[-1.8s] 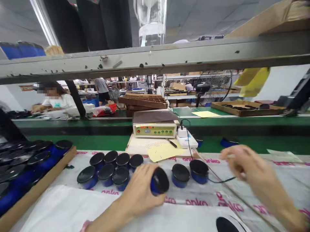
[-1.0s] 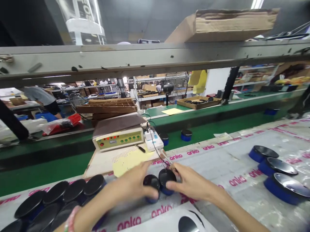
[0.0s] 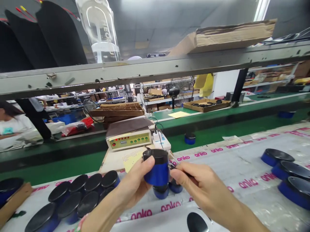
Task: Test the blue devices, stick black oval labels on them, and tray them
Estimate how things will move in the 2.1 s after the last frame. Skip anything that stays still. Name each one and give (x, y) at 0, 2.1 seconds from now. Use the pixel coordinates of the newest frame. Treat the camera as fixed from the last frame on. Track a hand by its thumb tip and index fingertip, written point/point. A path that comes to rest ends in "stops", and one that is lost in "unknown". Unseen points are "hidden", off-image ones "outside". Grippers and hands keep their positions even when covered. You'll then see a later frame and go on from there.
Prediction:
blue device with black top: (156, 167) (164, 166)
black charging cable: (162, 147) (192, 152)
left hand: (153, 155)/(162, 154) (160, 161)/(157, 152)
right hand: (173, 171)/(184, 188) (185, 133)/(189, 133)

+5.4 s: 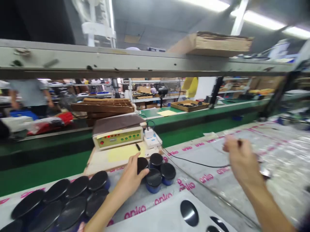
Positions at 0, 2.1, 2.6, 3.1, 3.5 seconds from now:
blue device with black top: hidden (157, 180) (156, 179) (179, 198) (180, 191)
blue device with black top: (241, 149) (241, 149) (241, 149) (237, 153) (236, 155)
black charging cable: (201, 164) hidden hidden (202, 153) (200, 148)
left hand: (145, 167)/(141, 153) (158, 199)/(168, 198) (158, 207)/(173, 178) (176, 211)/(181, 174) (178, 193)/(181, 173)

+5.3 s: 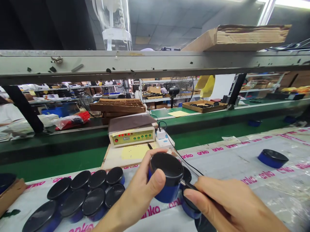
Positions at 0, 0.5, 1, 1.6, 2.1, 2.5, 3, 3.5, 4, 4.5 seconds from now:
blue device with black top: (192, 205) hidden hidden (191, 199) (189, 197) stops
blue device with black top: (166, 177) (172, 178) (174, 177) (161, 199) (170, 204) (169, 207) stops
blue device with black top: (273, 159) (273, 159) (273, 159) (273, 159) (277, 157) (215, 139) (155, 166) (157, 167) stops
black charging cable: (188, 164) (173, 149) (175, 154) (197, 170) (211, 155) (210, 163) (171, 147) (179, 152) (177, 152) (173, 148)
left hand: (162, 167)/(167, 153) (193, 208)/(182, 166) (182, 196)/(186, 199) (148, 206)/(165, 184) (163, 208)/(175, 184) (175, 177)/(179, 170) (148, 150)/(157, 148) (158, 160)/(157, 149) (171, 174)/(156, 148) (169, 176)/(156, 144)
right hand: (191, 195)/(202, 211) (187, 184)/(182, 189) (195, 189)/(189, 196) (198, 203)/(201, 198) (233, 144)/(238, 147) (219, 138)/(219, 134) (184, 165)/(181, 177) (183, 175)/(184, 187) (179, 175)/(184, 189) (173, 168)/(174, 180)

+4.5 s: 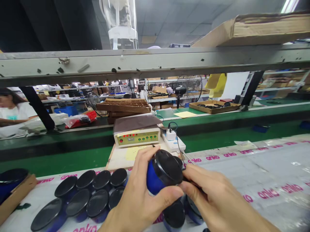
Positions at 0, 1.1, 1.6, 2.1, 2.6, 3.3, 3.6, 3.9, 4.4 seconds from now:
blue device with black top: (190, 180) (190, 180) (190, 180) (190, 180) (190, 180) (200, 174) (177, 191) (159, 195) (133, 179)
blue device with black top: (165, 173) (156, 163) (160, 190) (158, 195) stops
black charging cable: (181, 153) (178, 150) (216, 170) (225, 184) (242, 211) stops
left hand: (178, 188)/(163, 149) (145, 168)/(149, 141) (153, 210)/(165, 176) (129, 216)/(130, 195) (143, 209)/(145, 184) (163, 223)/(164, 181) (193, 217)/(171, 162) (166, 213)/(151, 166) (114, 224)/(112, 187)
right hand: (182, 176)/(182, 191) (180, 174)/(180, 179) (233, 131)/(227, 132) unknown

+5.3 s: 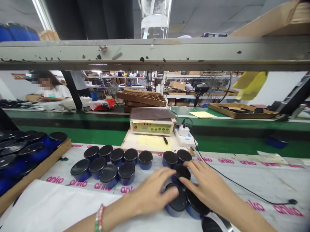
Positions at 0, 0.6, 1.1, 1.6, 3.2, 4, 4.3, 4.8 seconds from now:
blue device with black top: (182, 174) (190, 175) (206, 173) stops
blue device with black top: (184, 157) (184, 157) (183, 155) (171, 158) (144, 174) stops
blue device with black top: (170, 159) (171, 160) (170, 167) (169, 173) (179, 157) (184, 158) (191, 162) (190, 167)
blue device with black top: (175, 200) (175, 199) (175, 199) (175, 199) (185, 186) (185, 183) stops
blue device with black top: (277, 142) (277, 142) (277, 142) (277, 142) (277, 142) (277, 142) (277, 142) (284, 123)
black charging cable: (242, 187) (242, 187) (242, 187) (242, 187) (242, 187) (240, 178) (239, 176) (239, 163)
left hand: (175, 194)/(177, 171) (176, 169)/(172, 150) (177, 178)/(172, 158) (165, 163)/(158, 138) (197, 216)/(194, 180) (191, 158)/(186, 148) (196, 164)/(194, 154) (194, 174)/(192, 158)
right hand: (182, 180)/(181, 169) (192, 176)/(182, 173) (181, 159)/(179, 149) (174, 158)/(168, 150) (178, 163)/(172, 148) unknown

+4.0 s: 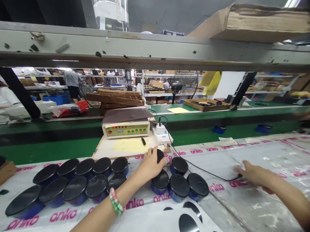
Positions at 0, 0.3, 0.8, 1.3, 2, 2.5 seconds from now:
blue device with black top: (159, 157) (166, 160) (166, 164) (164, 164) stops
blue device with black top: (219, 129) (219, 129) (221, 124) (197, 111) (104, 176) (120, 193)
black charging cable: (205, 166) (205, 164) (203, 153) (200, 141) (167, 152) (148, 158)
left hand: (165, 156)/(161, 146) (169, 161)/(168, 151) (168, 171)/(167, 155) (166, 145)/(165, 140) (96, 160)/(123, 162) (117, 170)/(133, 166)

